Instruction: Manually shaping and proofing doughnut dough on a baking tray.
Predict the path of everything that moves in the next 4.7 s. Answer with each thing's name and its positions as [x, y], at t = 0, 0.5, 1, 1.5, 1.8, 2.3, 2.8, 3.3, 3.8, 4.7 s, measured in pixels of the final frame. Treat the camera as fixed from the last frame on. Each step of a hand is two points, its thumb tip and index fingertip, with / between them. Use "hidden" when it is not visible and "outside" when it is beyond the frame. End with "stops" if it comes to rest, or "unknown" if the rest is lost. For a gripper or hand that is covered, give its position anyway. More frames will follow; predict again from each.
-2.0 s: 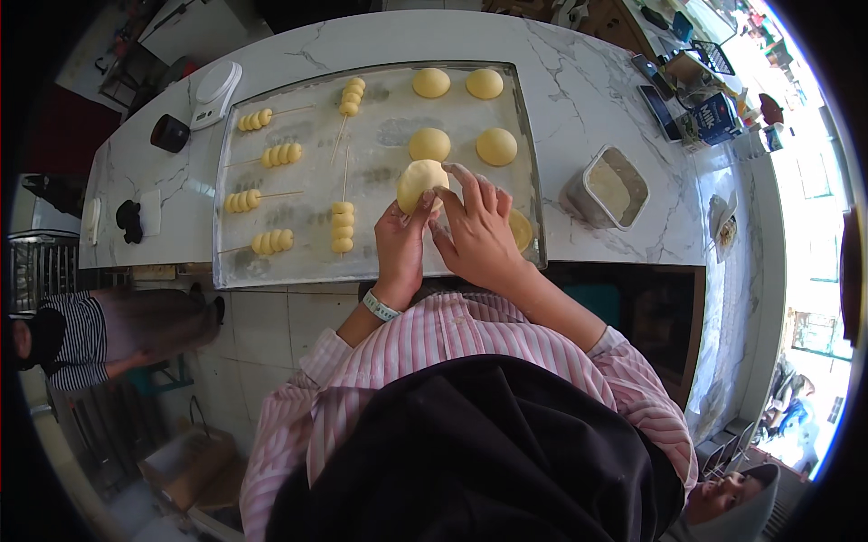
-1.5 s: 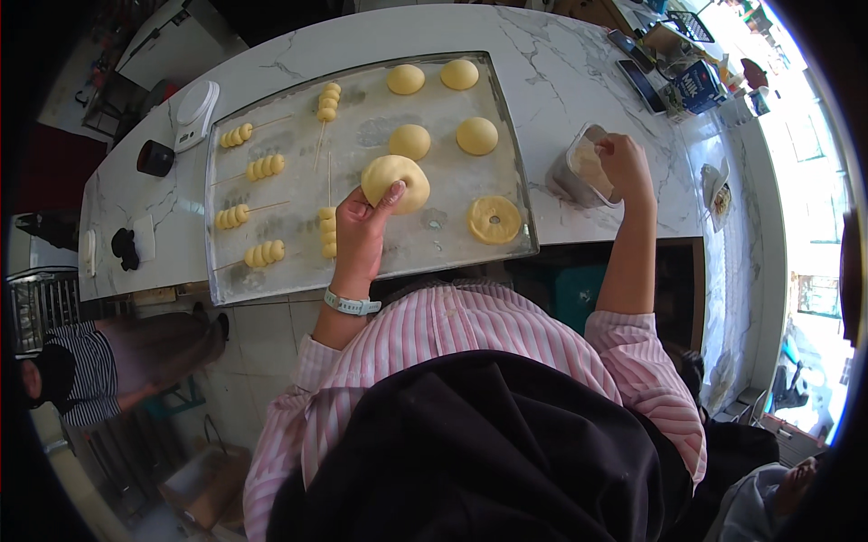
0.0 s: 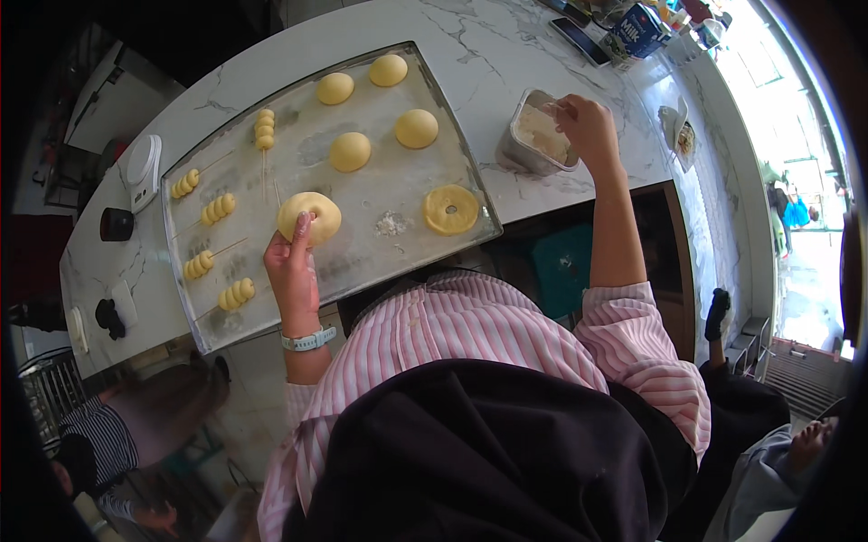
yellow doughnut dough piece: [309, 218] [312, 214] [298, 234] [313, 223] [346, 212] [344, 189] [336, 183] [352, 185] [379, 203] [394, 209]
left hand: [301, 217]/[301, 206] [308, 208]/[311, 200] [291, 230]/[295, 220] [303, 216]/[312, 209] [335, 205]/[347, 197] [360, 197]/[351, 182] [352, 191]/[346, 175] [355, 185]/[354, 174] [367, 193]/[360, 176] [376, 188]/[380, 182]
right hand: [563, 116]/[558, 100] [414, 248]/[398, 205] unknown

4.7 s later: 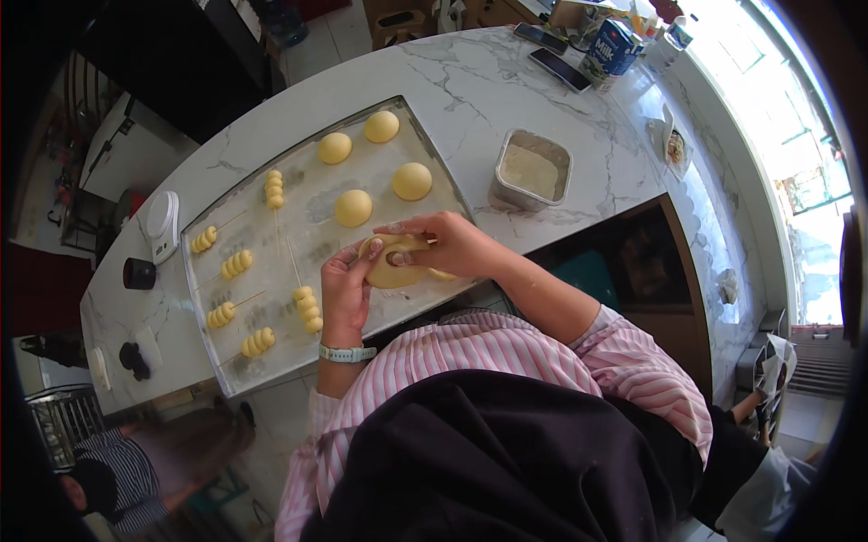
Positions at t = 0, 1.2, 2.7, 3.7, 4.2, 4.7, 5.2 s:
yellow doughnut dough piece: [395, 260] [392, 262] [387, 268] [349, 259] [368, 296] [364, 289] [364, 289]
left hand: [376, 242]/[381, 235] [375, 241]/[384, 240] [365, 239]/[383, 243] [345, 242]/[351, 233] [301, 276]/[306, 271] [377, 303]/[370, 288] [410, 293]/[401, 266]
right hand: [402, 245]/[391, 224] [404, 254]/[388, 234] [401, 247]/[390, 227] [360, 243]/[349, 237] [370, 292]/[367, 283] [487, 147]/[483, 132] [534, 174]/[524, 167]

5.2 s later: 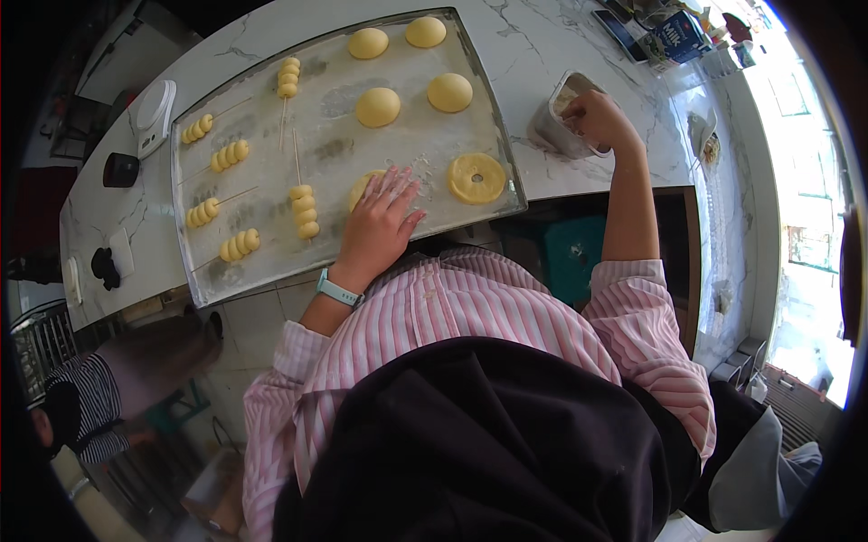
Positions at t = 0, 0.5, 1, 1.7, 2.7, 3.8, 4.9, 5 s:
yellow doughnut dough piece: [377, 107] [377, 107] [377, 107] [377, 107] [377, 107] [378, 114] [325, 142] [318, 147]
left hand: [423, 211]/[418, 179] [477, 202]/[475, 176] [453, 145]/[473, 142] [249, 200]/[280, 168] [256, 187]/[276, 162] [302, 169]/[323, 152] [330, 138]/[323, 130] [323, 143]/[316, 136]
right hand: [576, 121]/[566, 112] [576, 107]/[582, 107] [523, 113]/[518, 93] [365, 146]/[359, 105] [368, 126]/[368, 86] [388, 126]/[389, 106] [577, 123]/[572, 116] [576, 122]/[570, 113]

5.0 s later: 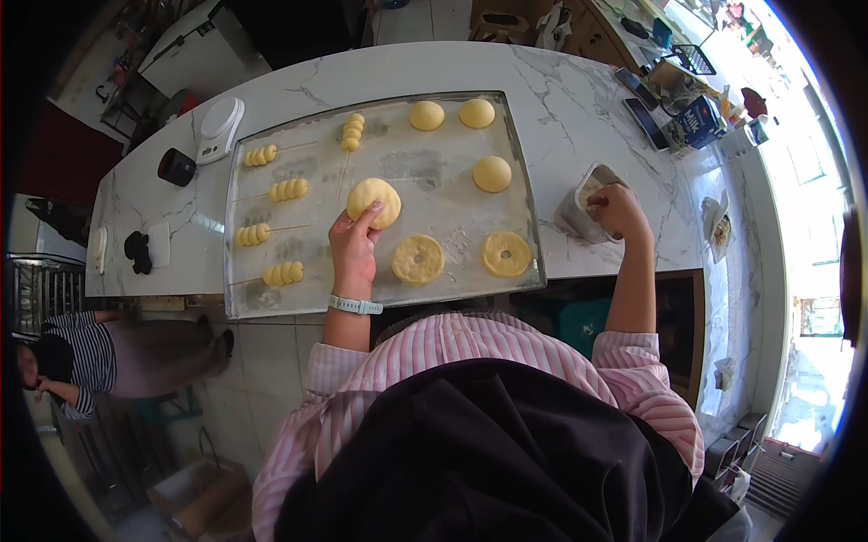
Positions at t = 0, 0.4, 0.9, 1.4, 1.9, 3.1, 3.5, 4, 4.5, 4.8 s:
yellow doughnut dough piece: [373, 203] [349, 228] [351, 241] [377, 216] [412, 201] [446, 206] [456, 209] [460, 210] [449, 213] [447, 216]
left hand: [378, 201]/[372, 193] [350, 228]/[347, 219] [350, 241]/[347, 233] [364, 212]/[374, 206] [419, 195]/[409, 182] [433, 189]/[437, 186] [438, 187]/[443, 188] [438, 187]/[446, 192] [432, 186]/[440, 194] [429, 187]/[437, 194]
right hand: [597, 209]/[593, 201] [555, 156]/[550, 150] [421, 200]/[421, 167] [418, 215]/[401, 204] [439, 223]/[426, 199] [465, 200]/[455, 182] [465, 197]/[458, 175] [469, 199]/[461, 179] stops

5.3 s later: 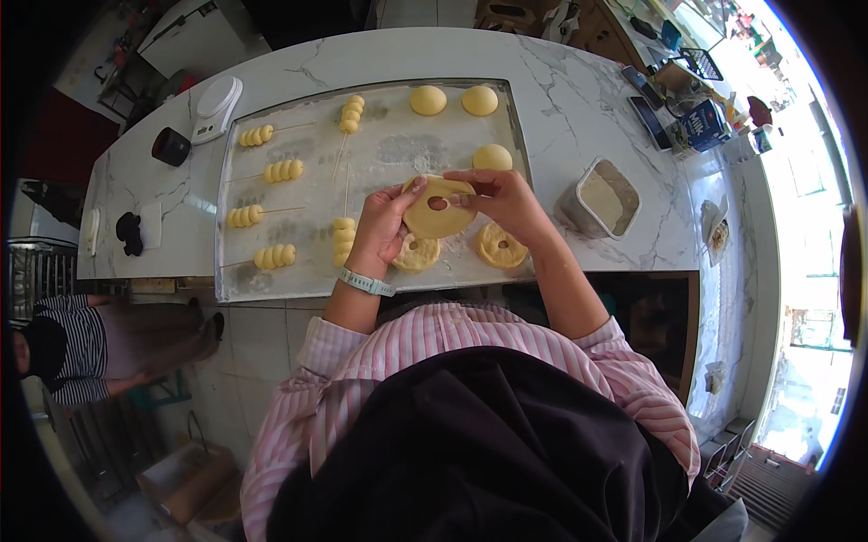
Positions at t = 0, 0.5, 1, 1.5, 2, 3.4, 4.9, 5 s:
yellow doughnut dough piece: [438, 206] [435, 218] [422, 208] [404, 160] stops
left hand: [425, 178]/[434, 184] [422, 182]/[432, 188] [422, 184]/[424, 177] [339, 193]/[334, 183] [332, 190]/[329, 183] [351, 161]/[347, 155] [392, 225]/[405, 228] [400, 223]/[415, 226]
right hand: [452, 197]/[446, 173] [451, 201]/[444, 177] [436, 198]/[417, 184] [406, 152]/[404, 149] [555, 109]/[552, 94] [615, 198]/[606, 192] [428, 237]/[419, 217] [427, 232]/[419, 210]

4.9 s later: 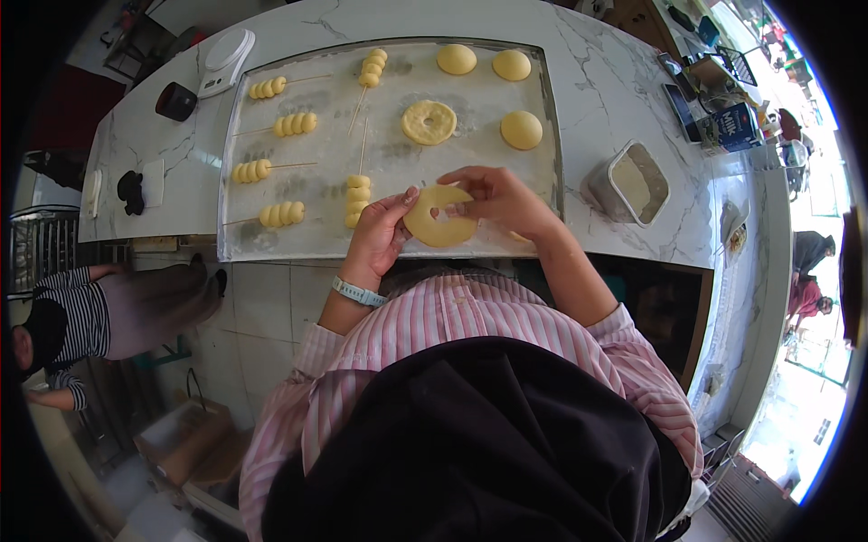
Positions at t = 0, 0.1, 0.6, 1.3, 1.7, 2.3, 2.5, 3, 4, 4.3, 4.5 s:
yellow doughnut dough piece: [441, 215] [446, 208] [454, 196] [452, 205] [450, 199] [448, 209] [442, 193] [429, 220] stops
left hand: [410, 187]/[423, 191] [419, 186]/[434, 190] [429, 175]/[439, 179] [440, 175]/[450, 180] [434, 171]/[445, 177] [430, 173]/[444, 178] [427, 167]/[440, 163] [360, 165]/[368, 159] [464, 205]/[464, 193] [396, 135]/[389, 122] [408, 113]/[400, 95]
right hand: [449, 203]/[441, 181] [449, 197]/[441, 174] [467, 185]/[460, 163] [468, 196]/[462, 170] [471, 191]/[463, 167] [461, 189]/[452, 161] [452, 182]/[431, 167] [431, 216]/[424, 204] [619, 180]/[612, 173] [632, 166]/[635, 170] [588, 111]/[594, 103]

